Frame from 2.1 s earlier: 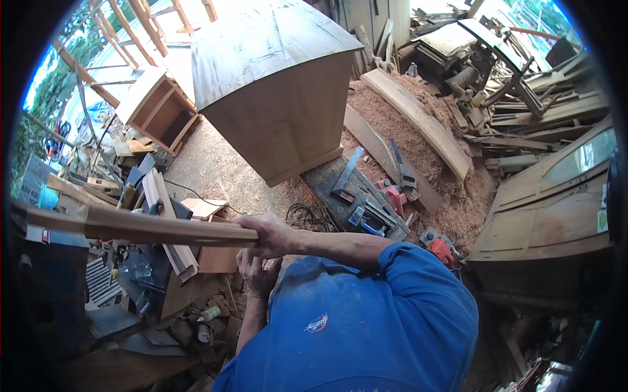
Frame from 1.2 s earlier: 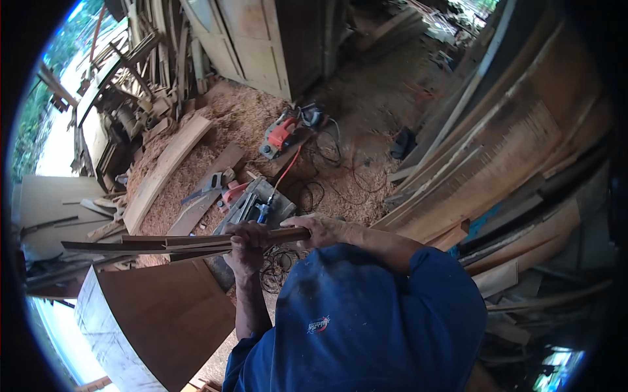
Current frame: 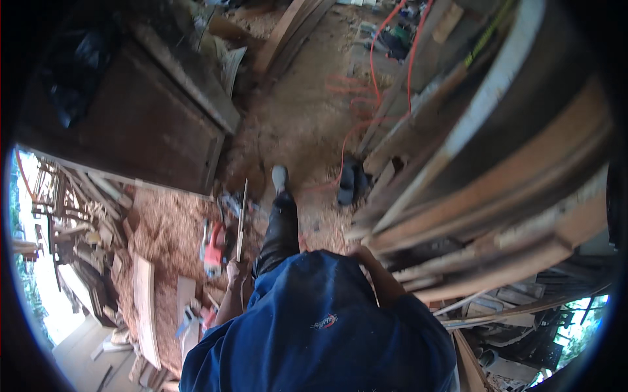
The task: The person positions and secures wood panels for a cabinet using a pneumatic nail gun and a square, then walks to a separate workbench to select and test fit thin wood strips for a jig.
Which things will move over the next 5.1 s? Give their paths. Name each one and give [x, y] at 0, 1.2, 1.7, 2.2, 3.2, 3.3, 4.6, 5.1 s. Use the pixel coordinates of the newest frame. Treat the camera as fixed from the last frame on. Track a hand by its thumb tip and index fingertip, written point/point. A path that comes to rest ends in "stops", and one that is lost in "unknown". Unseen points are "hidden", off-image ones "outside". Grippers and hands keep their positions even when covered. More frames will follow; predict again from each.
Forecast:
bundle of thin wood strips: [241, 223] outside outside outside outside outside outside outside
left hand: [247, 260]/[243, 263] outside outside outside outside outside outside outside
right hand: [346, 256]/[348, 252] [322, 14]/[328, 18] outside outside outside outside outside outside

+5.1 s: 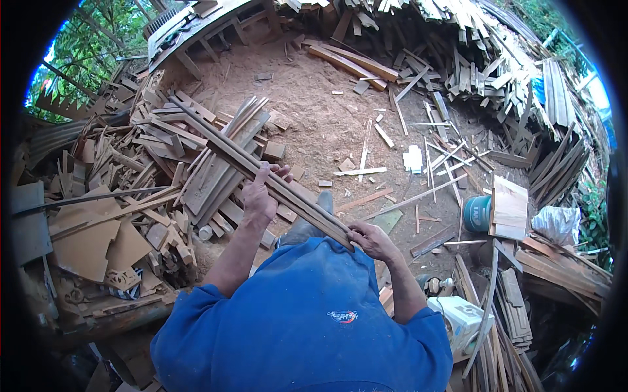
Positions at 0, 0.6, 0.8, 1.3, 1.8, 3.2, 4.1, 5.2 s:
bundle of thin wood strips: [263, 176] [280, 20] [278, 3] outside outside outside outside outside
left hand: [263, 163]/[272, 166] [283, 9]/[285, 11] outside outside outside [238, 41]/[237, 45] [226, 47]/[224, 54] [245, 3]/[244, 7]
right hand: [350, 233]/[347, 229] [304, 53]/[302, 51] [296, 23]/[295, 22] outside outside outside outside outside

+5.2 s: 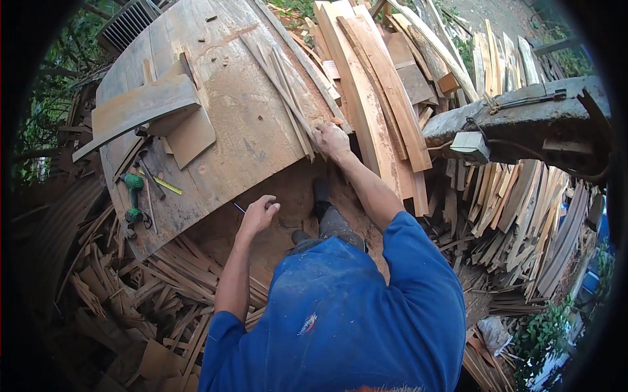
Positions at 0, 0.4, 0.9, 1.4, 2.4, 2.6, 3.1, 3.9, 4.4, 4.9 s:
long thin wood strip: hidden [267, 92] [268, 101] [256, 90] [106, 137] [119, 136] [126, 137] [124, 137] [123, 126] [128, 126]
wooden saw sled jig with fence: [157, 113] [157, 113] [157, 113] [157, 113] [157, 113] [157, 113] [157, 113] [157, 113] [144, 114] [144, 114]
left hand: [278, 205]/[274, 198] [300, 120]/[278, 118] [290, 122]/[279, 123] [260, 129]/[267, 129] [63, 165]/[64, 159] [66, 171]/[68, 166] [68, 173]/[70, 171] [75, 165]/[77, 165] [127, 134]/[116, 121] [128, 139]/[130, 122]
right hand: [318, 133]/[322, 128] [458, 157]/[482, 140] [469, 152]/[471, 136] [428, 136]/[437, 117] [159, 109]/[158, 107] [159, 118]/[162, 113] [162, 128]/[166, 108] [166, 126]/[166, 110] stops

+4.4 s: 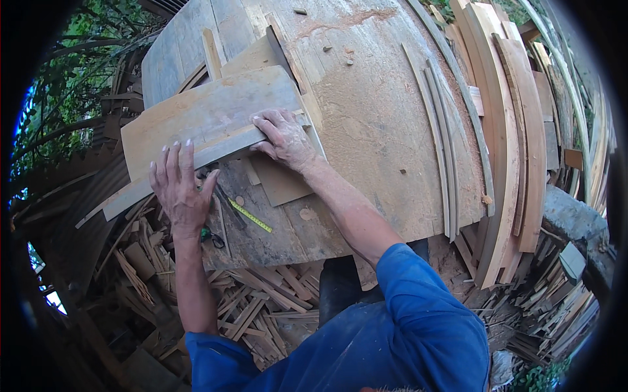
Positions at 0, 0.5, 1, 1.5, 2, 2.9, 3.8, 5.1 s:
long thin wood strip: [182, 155] [190, 147] [178, 131] [173, 110] [173, 103] [174, 89] [154, 97] [164, 157]
wooden saw sled jig with fence: [218, 127] [216, 125] [213, 109] [208, 92] [208, 86] [208, 78] [203, 74] [216, 118]
left hand: [190, 169]/[166, 153] [192, 164]/[192, 138] [187, 144]/[188, 118] [182, 124]/[184, 101] [183, 118]/[183, 95] [180, 106]/[180, 84] [183, 101]/[181, 80] [213, 163]/[195, 134]
right hand: [257, 148]/[258, 120] [256, 145]/[254, 117] [251, 124]/[249, 100] [244, 108]/[244, 86] [240, 101]/[241, 78] [237, 88]/[238, 70] [235, 87]/[237, 67] [262, 139]/[257, 113]

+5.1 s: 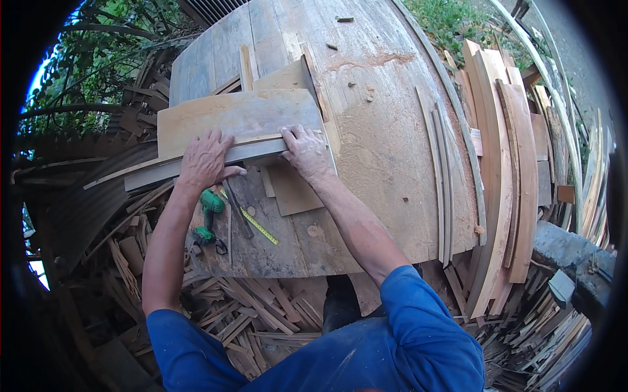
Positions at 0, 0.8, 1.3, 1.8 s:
bundle of thin wood strips: [439, 174] [439, 174] [439, 174] [438, 153]
long thin wood strip: [196, 152] [243, 283] [338, 257] [349, 253]
wooden saw sled jig with fence: [243, 129] [249, 134] [246, 137] [263, 132]
left hand: [240, 167]/[227, 138] [244, 288]/[236, 279] [338, 262]/[342, 246] [244, 161]/[251, 141]
right hand: [285, 155]/[285, 131] [291, 153]/[293, 142] [293, 155]/[293, 149] [436, 218]/[442, 213]

